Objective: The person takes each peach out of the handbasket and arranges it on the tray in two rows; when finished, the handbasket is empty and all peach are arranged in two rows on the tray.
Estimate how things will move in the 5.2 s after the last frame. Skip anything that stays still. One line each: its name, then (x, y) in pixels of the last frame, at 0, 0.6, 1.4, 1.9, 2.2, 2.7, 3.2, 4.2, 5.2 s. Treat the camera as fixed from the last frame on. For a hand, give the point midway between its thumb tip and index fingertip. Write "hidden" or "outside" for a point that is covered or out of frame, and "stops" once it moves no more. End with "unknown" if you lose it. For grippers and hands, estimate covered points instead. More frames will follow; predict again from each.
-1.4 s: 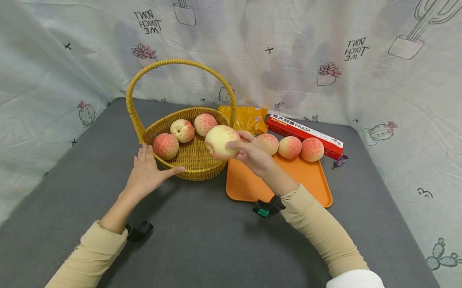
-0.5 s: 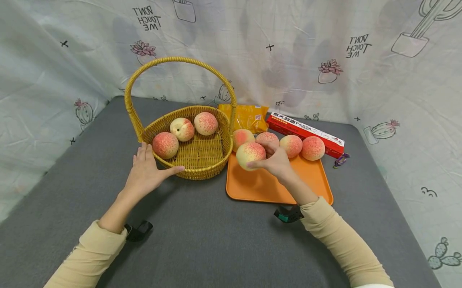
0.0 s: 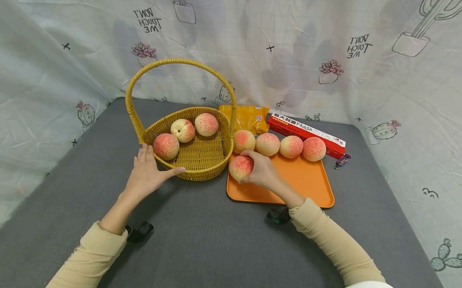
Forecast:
pale pink speckled peach: (206, 124) (206, 124) (206, 124) (205, 124) (205, 125) (205, 124) (205, 126) (200, 130) (230, 129)
right hand: (237, 170) (237, 169) (213, 142) (197, 122) (201, 120) (207, 126) (202, 124) (196, 129) (235, 123)

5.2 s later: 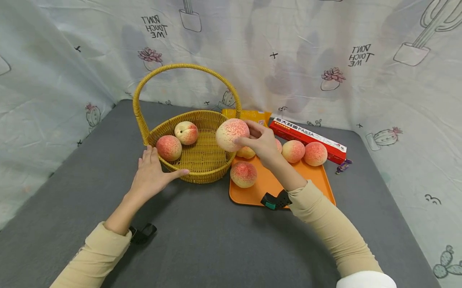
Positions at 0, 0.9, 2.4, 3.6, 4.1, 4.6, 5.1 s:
pale pink speckled peach: (232, 134) (278, 159) (269, 171) (269, 176) stops
right hand: (237, 129) (283, 156) (270, 167) (219, 139) (198, 114) (188, 128) (185, 128)

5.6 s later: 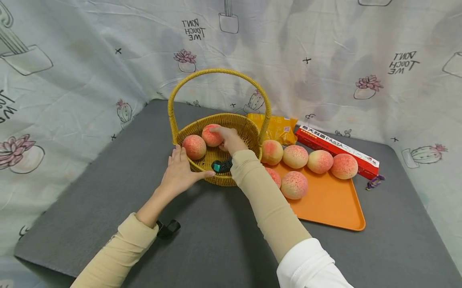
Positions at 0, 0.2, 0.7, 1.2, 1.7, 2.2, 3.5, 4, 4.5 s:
red and cream peach: (213, 135) (215, 130) (220, 126) (255, 130) (295, 150) (324, 166) (325, 181) (322, 186) (322, 188)
right hand: (217, 129) (219, 124) (223, 118) (260, 123) (302, 148) (335, 162) (325, 180) (321, 185) (319, 185)

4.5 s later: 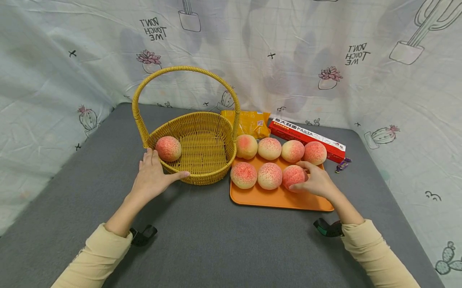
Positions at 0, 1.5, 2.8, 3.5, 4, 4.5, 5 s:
red speckled peach: (168, 149) (168, 149) (167, 149) (174, 140) (190, 121) (211, 121) (247, 125)
right hand: (291, 176) (212, 136) (168, 144) (172, 136) (194, 114) (220, 115) (256, 120)

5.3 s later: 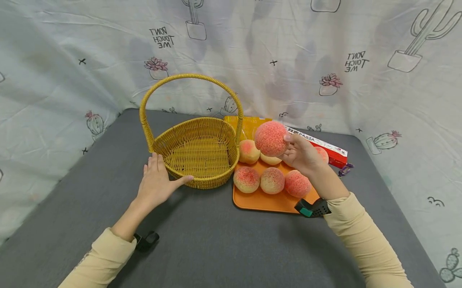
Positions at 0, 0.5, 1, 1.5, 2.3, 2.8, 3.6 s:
red speckled peach: (271, 138) (305, 153) (321, 162) (326, 167) (323, 183) stops
right hand: (280, 135) (313, 149) (328, 160) (330, 166) (327, 183) (323, 182) (320, 184)

